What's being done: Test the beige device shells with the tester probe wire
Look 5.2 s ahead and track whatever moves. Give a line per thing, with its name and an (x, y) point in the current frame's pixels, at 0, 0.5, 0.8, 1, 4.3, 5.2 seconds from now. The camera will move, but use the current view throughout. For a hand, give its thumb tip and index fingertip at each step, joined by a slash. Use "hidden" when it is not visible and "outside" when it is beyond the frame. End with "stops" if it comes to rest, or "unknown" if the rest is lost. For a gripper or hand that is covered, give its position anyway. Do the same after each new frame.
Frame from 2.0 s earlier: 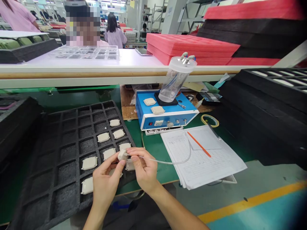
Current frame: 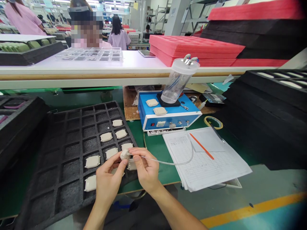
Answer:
grey tester probe wire: (175, 164) (165, 160) (165, 156) (184, 169) (170, 167) (170, 167)
beige device shell: (125, 155) (99, 126) (101, 122) (108, 128) stops
left hand: (127, 161)/(125, 154) (109, 117)/(108, 123) (107, 124)/(107, 122) (92, 159)/(95, 149) unknown
right hand: (136, 156)/(131, 155) (135, 154)/(128, 155) (134, 148)/(128, 150) (136, 161)/(134, 158) (139, 200)/(137, 199) (159, 193)/(154, 188)

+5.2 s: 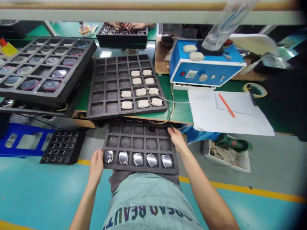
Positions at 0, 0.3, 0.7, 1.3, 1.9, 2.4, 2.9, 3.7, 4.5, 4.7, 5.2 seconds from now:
grey tester probe wire: (187, 102) (187, 102) (186, 94) (184, 85) stops
beige device shell: (109, 157) (109, 157) (113, 151) (136, 79) (140, 76) (143, 77) stops
left hand: (101, 149)/(103, 149) (104, 158)/(112, 154) (100, 157)/(114, 154) (137, 83)/(136, 81) (143, 84)/(139, 82) (146, 86)/(142, 85) stops
right hand: (167, 126)/(164, 126) (170, 130)/(172, 132) (188, 88)/(186, 92) (153, 79)/(152, 80) (158, 81)/(156, 79) (157, 83)/(154, 80) (157, 82)/(154, 80) (156, 81)/(153, 80) (156, 79)/(152, 77) stops

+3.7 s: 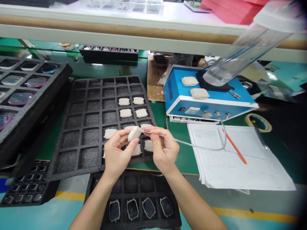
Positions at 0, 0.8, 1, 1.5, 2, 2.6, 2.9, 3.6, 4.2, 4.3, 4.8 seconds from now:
grey tester probe wire: (197, 146) (191, 143) (190, 143) (192, 143) (191, 143) (205, 150) (202, 149) (207, 143) (204, 148) (205, 149) (200, 149)
beige device shell: (135, 134) (136, 131) (135, 131) (135, 131) (134, 131) (131, 110) (133, 92) (136, 89) stops
beige device shell: (114, 211) (114, 211) (114, 211) (114, 211) (114, 211) (114, 211) (114, 211) (118, 209) (110, 202) (112, 170) (136, 132)
left hand: (140, 138)/(134, 132) (139, 136)/(130, 129) (139, 136)/(130, 129) (139, 136)/(131, 129) (139, 136)/(131, 129) (134, 110)/(133, 104) (132, 88)/(136, 86) (120, 215)/(119, 218) (108, 208)/(115, 196) (112, 183)/(116, 173) (140, 138)/(137, 131)
right hand: (153, 135)/(149, 134) (152, 131)/(147, 130) (152, 131)/(147, 130) (151, 132)/(147, 131) (152, 131)/(147, 130) (163, 134)/(158, 132) (160, 133)/(154, 132) (163, 134)/(160, 133) (160, 135)/(156, 131) (160, 135)/(155, 132) (154, 137)/(149, 133)

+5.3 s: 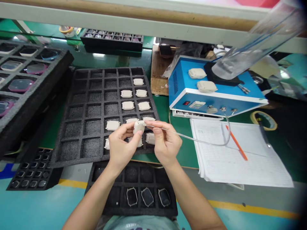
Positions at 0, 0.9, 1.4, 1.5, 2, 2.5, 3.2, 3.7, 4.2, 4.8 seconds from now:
grey tester probe wire: (201, 142) (201, 140) (203, 137) (202, 138) (203, 138) (202, 138) (204, 140) (212, 145) (216, 146) (211, 144)
beige device shell: (139, 127) (138, 127) (137, 126) (137, 126) (137, 127) (136, 126) (136, 126) (138, 70) (137, 73) (137, 73)
left hand: (142, 131)/(140, 124) (142, 131)/(140, 125) (143, 130)/(138, 122) (143, 130)/(138, 122) (143, 130)/(138, 123) (143, 130)/(138, 123) (142, 131)/(137, 123) (152, 52)/(148, 47) unknown
right hand: (155, 129)/(151, 125) (154, 128)/(150, 125) (154, 126)/(148, 123) (154, 126)/(148, 123) (154, 126)/(148, 123) (154, 126)/(147, 123) (157, 127)/(151, 124) (164, 125)/(156, 123) (168, 127)/(162, 126) (167, 127)/(162, 125)

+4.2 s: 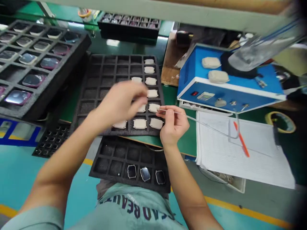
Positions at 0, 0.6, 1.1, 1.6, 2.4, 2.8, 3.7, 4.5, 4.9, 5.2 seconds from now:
grey tester probe wire: (211, 128) (207, 125) (208, 124) (201, 125) stops
beige device shell: (132, 171) (131, 171) (132, 146) (144, 109) (142, 108) stops
right hand: (170, 110)/(165, 109) (169, 109)/(164, 109) (167, 108)/(163, 107) (161, 110)/(157, 107) (160, 111)/(158, 108) (160, 111)/(157, 108) (159, 111)/(156, 108) (159, 109)/(155, 105) stops

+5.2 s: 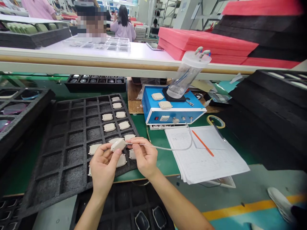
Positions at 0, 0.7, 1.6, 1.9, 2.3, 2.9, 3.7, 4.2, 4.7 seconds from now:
grey tester probe wire: (170, 149) (173, 154) (178, 152) (178, 152) (175, 155) (171, 154) (169, 153) stops
beige device shell: (118, 145) (119, 144) (108, 109) stops
beige device shell: (142, 221) (142, 221) (144, 225) (145, 226) (124, 144) (126, 145) (127, 146) (127, 146) (124, 146)
right hand: (134, 145)/(129, 143) (138, 146)/(133, 144) (145, 144)/(140, 143) (145, 144)/(141, 142) (141, 146)/(137, 143) (136, 149)/(131, 147) (134, 149)/(130, 148) stops

